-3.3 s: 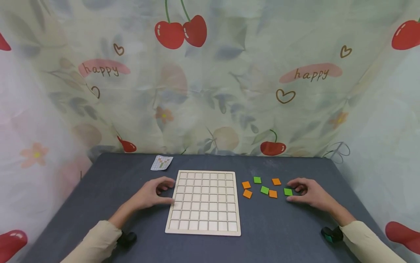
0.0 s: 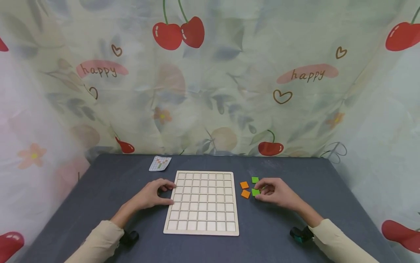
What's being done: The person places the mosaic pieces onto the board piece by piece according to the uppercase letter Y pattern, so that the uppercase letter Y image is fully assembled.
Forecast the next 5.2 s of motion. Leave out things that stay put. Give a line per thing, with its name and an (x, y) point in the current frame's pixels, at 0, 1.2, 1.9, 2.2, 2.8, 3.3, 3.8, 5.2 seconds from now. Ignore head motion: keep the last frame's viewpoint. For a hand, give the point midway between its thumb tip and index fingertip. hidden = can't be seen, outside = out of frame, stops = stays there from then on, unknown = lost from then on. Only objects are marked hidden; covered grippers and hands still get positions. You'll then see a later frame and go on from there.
green square mosaic tile: (255, 192) (218, 207) (204, 214) stops
right hand: (254, 191) (218, 206) (203, 213) (202, 213) (201, 213) (203, 212) (215, 205) (258, 192)

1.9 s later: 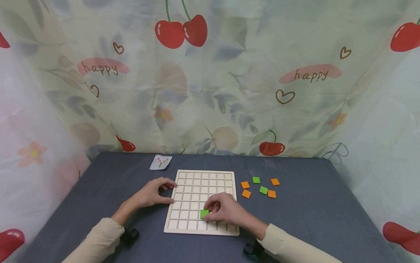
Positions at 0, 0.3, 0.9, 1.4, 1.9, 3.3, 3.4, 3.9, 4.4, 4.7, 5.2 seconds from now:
right hand: (204, 212) (203, 213) (202, 213) (204, 211) (216, 205) (259, 193) (260, 192) stops

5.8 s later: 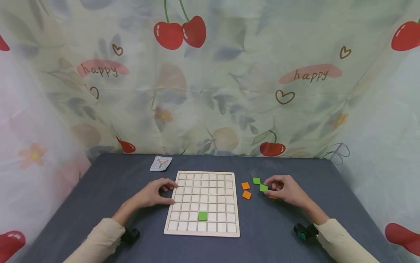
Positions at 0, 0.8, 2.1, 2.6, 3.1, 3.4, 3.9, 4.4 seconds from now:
green square mosaic tile: (264, 188) (256, 192) (232, 195) (220, 199) (210, 204) (206, 205) (205, 206) (203, 207)
right hand: (262, 187) (255, 191) (232, 194) (221, 198) (210, 202) (206, 203) (205, 204) (203, 205)

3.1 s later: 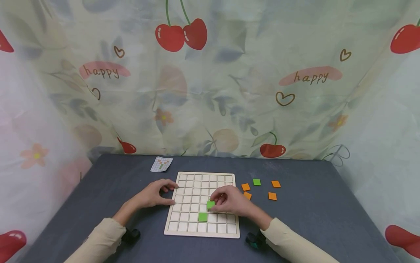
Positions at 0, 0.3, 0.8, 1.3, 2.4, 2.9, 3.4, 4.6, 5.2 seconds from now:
right hand: (210, 203) (207, 204) (205, 205) (203, 206) (205, 203) (219, 200) (242, 197) (258, 181) (253, 179)

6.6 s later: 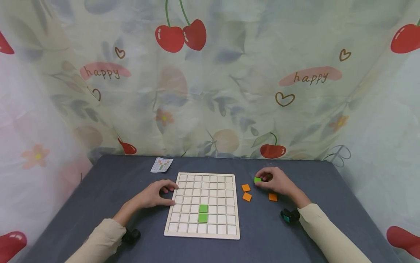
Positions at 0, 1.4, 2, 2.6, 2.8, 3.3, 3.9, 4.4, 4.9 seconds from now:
green square mosaic tile: (258, 180) (252, 192) (246, 192) (235, 195) (231, 197) (219, 199) (211, 199) (207, 198) (205, 199)
right hand: (254, 180) (250, 191) (245, 190) (234, 194) (230, 196) (218, 198) (210, 197) (206, 197) (204, 197)

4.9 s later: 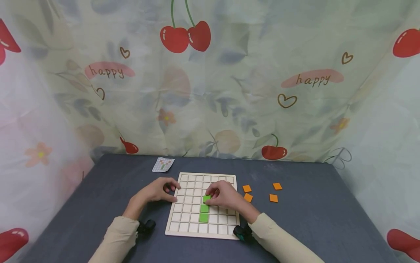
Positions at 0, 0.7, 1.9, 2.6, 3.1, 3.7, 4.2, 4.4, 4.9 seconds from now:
right hand: (206, 197) (205, 197) (217, 193) (237, 191) (248, 193) (246, 196) stops

